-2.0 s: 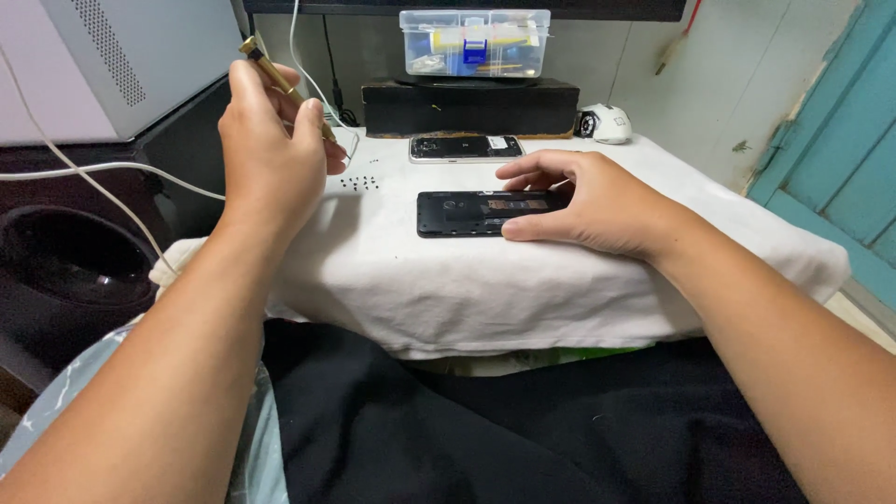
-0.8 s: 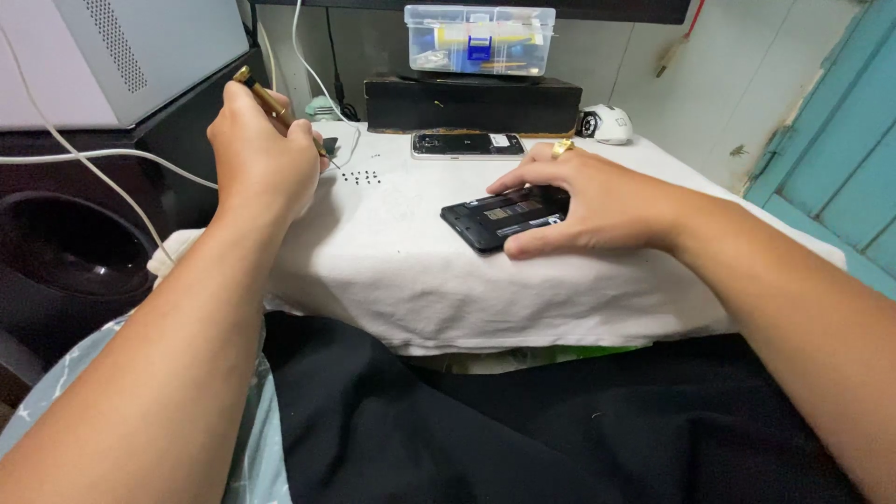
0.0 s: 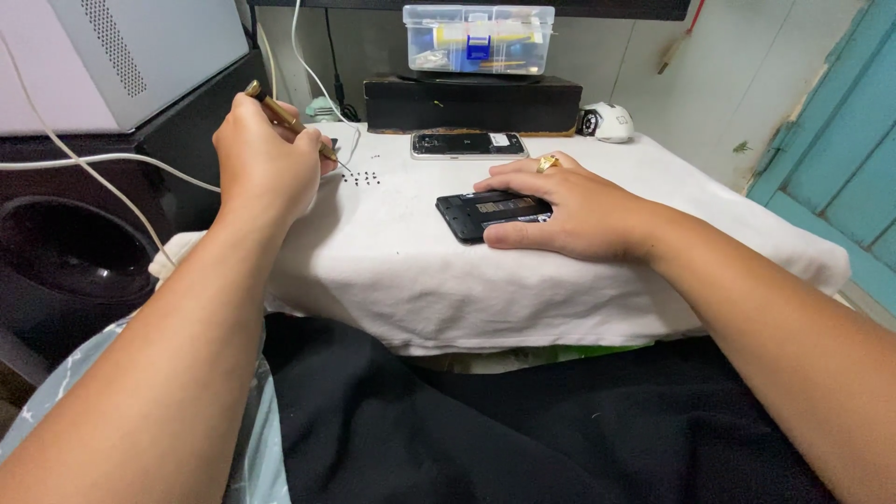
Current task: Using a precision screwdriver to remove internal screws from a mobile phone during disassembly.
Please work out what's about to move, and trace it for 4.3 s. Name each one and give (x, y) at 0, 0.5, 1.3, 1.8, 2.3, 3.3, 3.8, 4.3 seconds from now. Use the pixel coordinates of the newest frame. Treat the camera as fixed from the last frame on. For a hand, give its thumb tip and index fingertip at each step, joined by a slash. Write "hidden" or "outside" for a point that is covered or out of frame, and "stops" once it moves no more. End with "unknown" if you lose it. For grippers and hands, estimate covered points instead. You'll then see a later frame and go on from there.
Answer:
gold precision screwdriver: (293, 123) (318, 112) (386, 147) (386, 148) (388, 148) (392, 141) (417, 128) (435, 119)
left hand: (305, 131)/(294, 120) (348, 121)/(310, 99) (406, 148)/(361, 102) (402, 154)/(363, 104) (407, 153)/(368, 105) (398, 152)/(375, 92) (406, 149)/(420, 61) (442, 134)/(452, 57)
right hand: (492, 238)/(476, 190) (491, 237)/(476, 192) (490, 238)/(475, 196) (488, 237)/(475, 197) (486, 242)/(441, 199) (486, 241)/(440, 197) (481, 239)/(447, 196) (471, 238)/(458, 196)

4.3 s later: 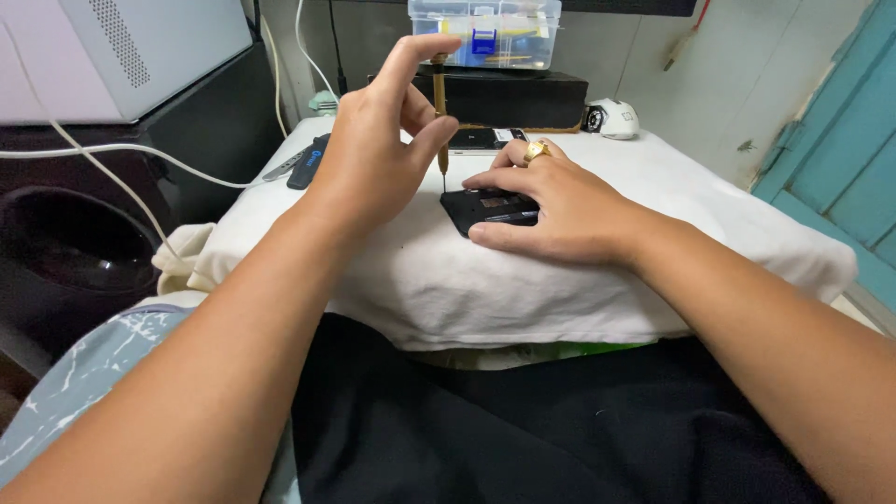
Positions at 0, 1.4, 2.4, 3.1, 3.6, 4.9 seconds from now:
gold precision screwdriver: (441, 112) (440, 113) (323, 114) (380, 126) (408, 134) (453, 123)
left hand: (448, 127)/(460, 49) (431, 122)/(455, 47) (328, 118)/(304, 81) (380, 127)/(356, 79) (412, 137)/(403, 82) (448, 134)/(484, 53)

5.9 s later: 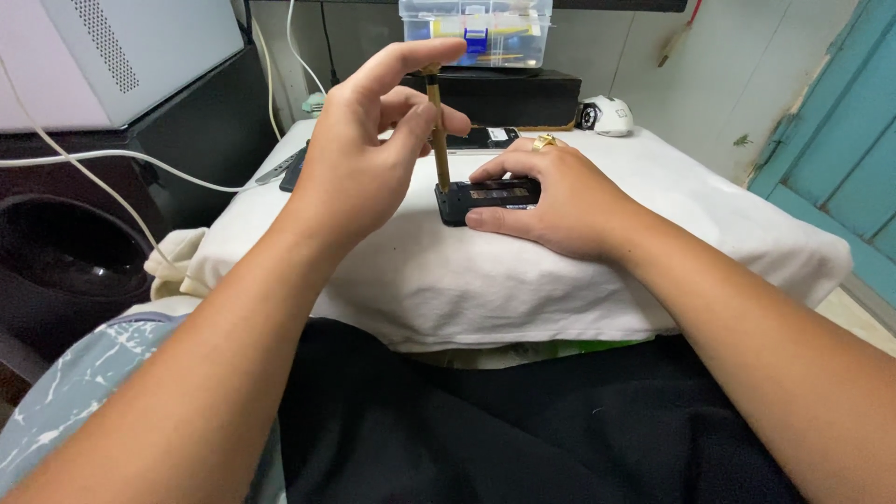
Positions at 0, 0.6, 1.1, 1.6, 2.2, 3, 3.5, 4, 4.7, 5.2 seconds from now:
gold precision screwdriver: (438, 129) (437, 125) (435, 125) (439, 126) (439, 128) (303, 118) (357, 108) (388, 123) (428, 116) (435, 114)
left hand: (424, 112)/(463, 51) (450, 126)/(466, 55) (422, 127)/(458, 48) (427, 130)/(462, 45) (450, 145)/(461, 49) (316, 122)/(280, 88) (377, 109)/(335, 61) (394, 127)/(375, 73) (420, 111)/(446, 34) (456, 108)/(464, 46)
right hand: (470, 220)/(471, 184) (472, 219)/(469, 184) (472, 219)/(469, 183) (474, 218)/(470, 185) (472, 220)/(465, 181) (479, 216)/(447, 200) (481, 220)/(469, 188) (479, 220)/(468, 189) (477, 219)/(453, 190) (477, 220)/(451, 190)

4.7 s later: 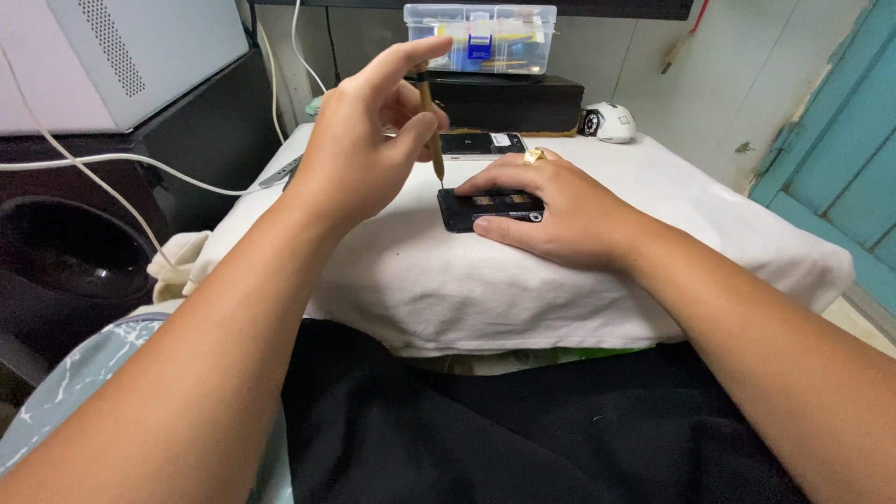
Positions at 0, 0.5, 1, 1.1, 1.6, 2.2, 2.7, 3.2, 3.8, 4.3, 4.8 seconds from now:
gold precision screwdriver: (431, 123) (438, 121) (444, 121) (447, 121) (443, 122) (311, 111) (308, 125) (320, 117) (390, 154) stops
left hand: (423, 118)/(450, 43) (460, 115)/(468, 55) (458, 106)/(469, 59) (452, 121)/(474, 65) (458, 126)/(464, 66) (323, 111)/(293, 54) (312, 124)/(292, 79) (327, 115)/(292, 66) (394, 161)/(375, 107) (396, 167)/(378, 107) (391, 161)/(374, 104)

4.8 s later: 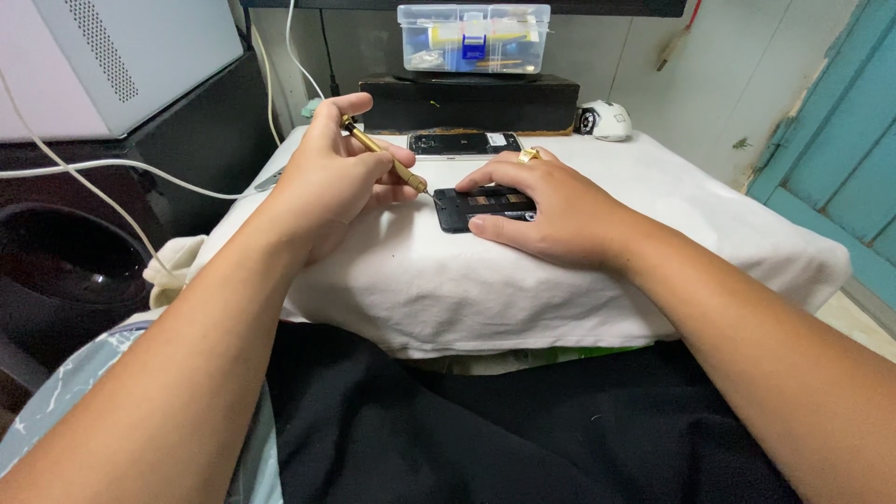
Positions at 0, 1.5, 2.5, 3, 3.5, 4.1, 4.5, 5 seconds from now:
gold precision screwdriver: (385, 155) (439, 124) (426, 122) (277, 114) (281, 126) (309, 125) (379, 147) (384, 150)
black phone with exposed battery: (508, 206) (509, 205) (509, 205) (502, 212) (492, 217) (487, 220) stops
left hand: (386, 162)/(368, 106) (442, 131)/(442, 75) (433, 145)/(425, 70) (287, 122)/(238, 73) (289, 134)/(248, 86) (319, 129)/(275, 84) (394, 138)/(355, 106) (399, 144)/(361, 108)
right hand: (475, 224)/(457, 194) (474, 224)/(457, 192) (478, 225)/(467, 182) (486, 230)/(478, 185) (487, 236)/(472, 198) (485, 245)/(469, 191) stops

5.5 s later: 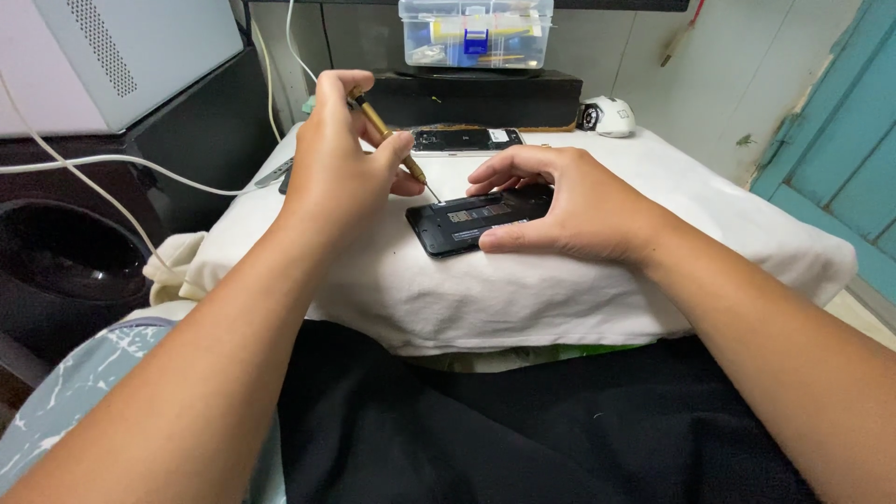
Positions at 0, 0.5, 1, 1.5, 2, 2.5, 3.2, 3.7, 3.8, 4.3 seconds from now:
gold precision screwdriver: (389, 139) (430, 122) (429, 121) (427, 121) (430, 122) (428, 122) (434, 122) (435, 122) (434, 122) (423, 121)
left hand: (404, 137)/(372, 87) (443, 120)/(447, 40) (415, 116)/(448, 41) (418, 111)/(444, 44) (420, 125)/(448, 45) (437, 130)/(445, 56) (432, 128)/(459, 48) (450, 131)/(453, 65) (437, 125)/(459, 59) (430, 128)/(437, 53)

